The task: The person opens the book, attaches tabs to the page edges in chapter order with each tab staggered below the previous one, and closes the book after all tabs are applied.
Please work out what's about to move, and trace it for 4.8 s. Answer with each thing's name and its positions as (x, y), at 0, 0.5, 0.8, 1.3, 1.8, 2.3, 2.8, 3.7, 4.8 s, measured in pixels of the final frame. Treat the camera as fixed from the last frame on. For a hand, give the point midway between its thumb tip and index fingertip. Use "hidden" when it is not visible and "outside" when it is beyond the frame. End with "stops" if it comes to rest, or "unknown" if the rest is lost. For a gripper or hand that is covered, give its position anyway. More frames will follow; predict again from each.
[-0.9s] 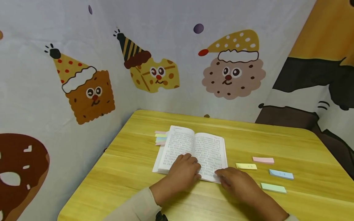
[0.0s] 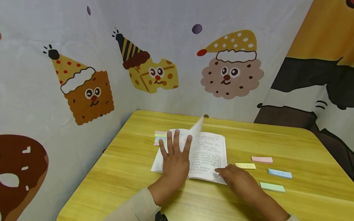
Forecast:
left hand: (190, 148) (201, 177) (197, 155) (202, 171) (192, 148) (202, 176) (201, 176) (201, 175) (201, 173)
right hand: (219, 175) (222, 174) (219, 171) (222, 173) (218, 179) (220, 177) (224, 169) (221, 173) (221, 171)

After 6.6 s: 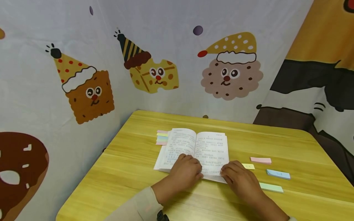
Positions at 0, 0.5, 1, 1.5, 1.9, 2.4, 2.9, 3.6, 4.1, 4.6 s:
yellow sticky tab: hidden hidden hidden (243, 165) (243, 165) (239, 165) (239, 163) (230, 156) (226, 155) (226, 156)
left hand: (202, 175) (193, 151) (201, 174) stops
right hand: (222, 176) (222, 176) (223, 179) (251, 167) (254, 166) (242, 168) (244, 167) (232, 157) (227, 156) (227, 155)

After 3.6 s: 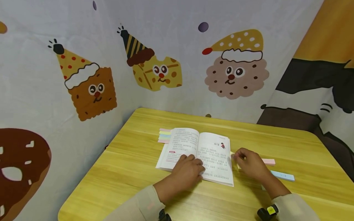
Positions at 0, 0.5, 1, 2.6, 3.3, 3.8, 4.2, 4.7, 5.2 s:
yellow sticky tab: (234, 157) (229, 156) (229, 157) (163, 144) stops
left hand: (204, 175) (204, 176) (205, 175) (204, 170) (203, 169) (205, 173) (195, 149) (207, 174) (202, 156)

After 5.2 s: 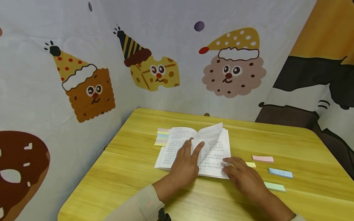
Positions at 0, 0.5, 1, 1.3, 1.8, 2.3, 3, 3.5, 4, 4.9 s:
left hand: (200, 155) (204, 171) (204, 161) (194, 149) (205, 175) (204, 162) (197, 152) (202, 165) (203, 168) (205, 173)
right hand: (224, 173) (226, 172) (225, 171) (222, 180) (226, 176) (225, 168) (224, 172) (226, 175) (225, 169) (224, 173)

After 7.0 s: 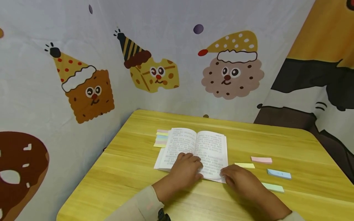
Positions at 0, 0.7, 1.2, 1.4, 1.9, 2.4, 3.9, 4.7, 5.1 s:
blue sticky tab: hidden hidden hidden hidden (269, 171) (269, 171) (226, 158) (225, 158) (225, 161)
left hand: (204, 173) (197, 152) (199, 166) (201, 172) stops
right hand: (224, 176) (219, 174) (220, 178) (227, 176) (270, 170) (272, 173) (226, 160) (226, 160) (226, 166)

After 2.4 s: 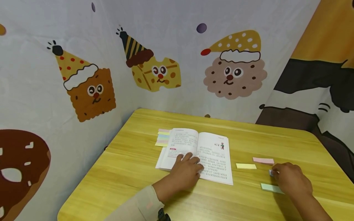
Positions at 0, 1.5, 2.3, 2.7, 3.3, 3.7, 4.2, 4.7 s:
yellow sticky tab: (161, 145) (161, 145) (161, 145) (161, 145) (161, 145) (161, 145) (168, 128) hidden
blue sticky tab: (272, 172) (228, 159) (227, 159) (227, 162) (236, 164) stops
left hand: (202, 172) (202, 173) (202, 173) (202, 174) (199, 173) (187, 162) (186, 159) (200, 173)
right hand: (274, 174) (228, 161) (228, 161) (228, 166) (223, 183) (223, 183) (221, 183) (215, 185)

